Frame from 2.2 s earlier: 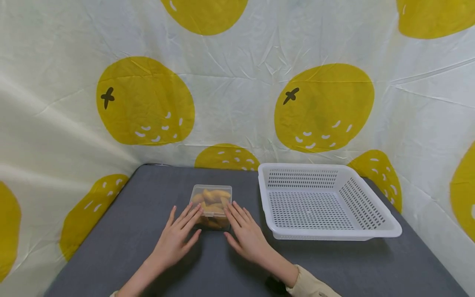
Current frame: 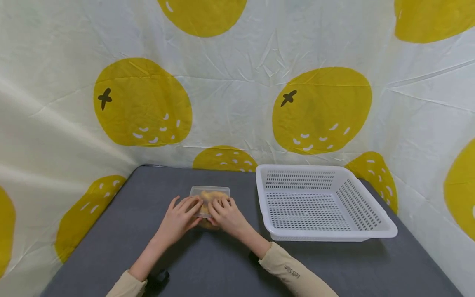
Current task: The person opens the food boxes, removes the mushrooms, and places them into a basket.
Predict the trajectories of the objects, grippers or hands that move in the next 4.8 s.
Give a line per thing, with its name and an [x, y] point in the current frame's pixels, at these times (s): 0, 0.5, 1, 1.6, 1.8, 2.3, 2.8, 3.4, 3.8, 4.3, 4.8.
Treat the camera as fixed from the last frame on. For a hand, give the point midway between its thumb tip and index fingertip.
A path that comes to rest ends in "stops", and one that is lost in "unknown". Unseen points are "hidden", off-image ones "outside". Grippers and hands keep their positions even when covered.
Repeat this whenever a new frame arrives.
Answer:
right hand: [212, 210] [212, 209] [212, 211] [213, 210] [213, 211] [211, 210] [212, 210] [213, 208] [215, 208] [221, 209] [225, 214]

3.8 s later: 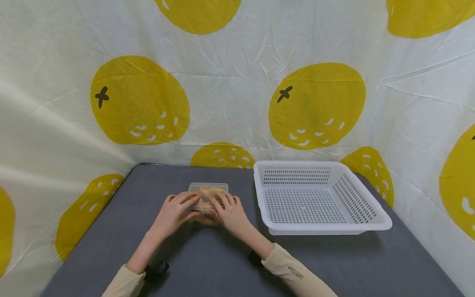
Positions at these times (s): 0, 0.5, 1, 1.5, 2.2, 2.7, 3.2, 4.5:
left hand: [203, 207] [202, 207] [196, 211] [195, 210] [193, 186] [195, 178] [201, 175] [201, 183]
right hand: [214, 205] [220, 206] [224, 211] [226, 211] [229, 202] [227, 201] [222, 201] [201, 203]

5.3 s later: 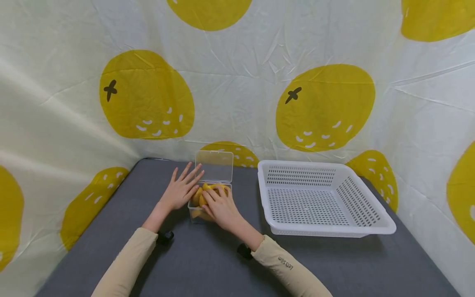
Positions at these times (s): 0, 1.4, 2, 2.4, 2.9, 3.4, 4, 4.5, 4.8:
yellow mushroom: [212, 190] [213, 196] [230, 196] [249, 196] [275, 192] [298, 183] [301, 171] [295, 167] [292, 166]
right hand: [206, 199] [211, 200] [231, 199] [250, 198] [275, 194] [299, 185] [305, 172] [298, 169] [294, 168]

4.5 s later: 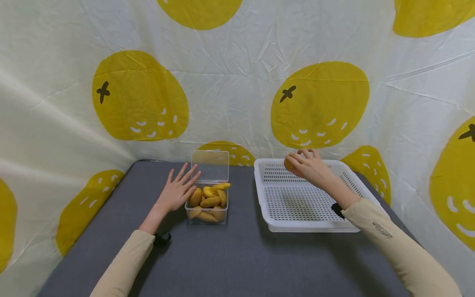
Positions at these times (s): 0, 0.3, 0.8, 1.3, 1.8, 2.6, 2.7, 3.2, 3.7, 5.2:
yellow mushroom: [291, 163] [288, 163] [287, 164] [276, 192] stops
right hand: [294, 166] [290, 165] [288, 165] [290, 166] [290, 168] [296, 175] [295, 177] [278, 190] [252, 201] [220, 189]

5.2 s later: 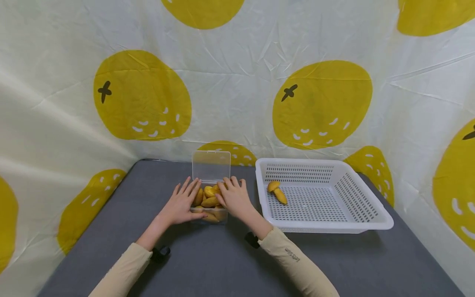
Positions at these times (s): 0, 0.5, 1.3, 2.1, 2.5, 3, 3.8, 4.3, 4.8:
yellow mushroom: [214, 190] [214, 189] [214, 189] [214, 187] [217, 187] [224, 185] [242, 189] [267, 190] [287, 190]
right hand: [221, 189] [221, 189] [219, 189] [220, 186] [223, 186] [229, 186] [247, 192] [272, 194] [295, 194]

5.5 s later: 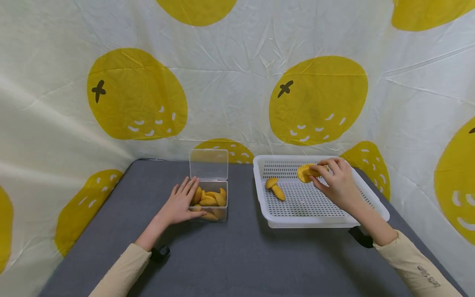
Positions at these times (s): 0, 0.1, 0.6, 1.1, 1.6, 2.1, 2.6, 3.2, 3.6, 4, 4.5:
yellow mushroom: [308, 172] [309, 169] [304, 160] [296, 159] [291, 161] [298, 182] stops
right hand: [318, 174] [317, 171] [310, 163] [301, 159] [296, 162] [295, 163] [297, 163] [295, 169] [274, 186] [256, 199] [233, 200]

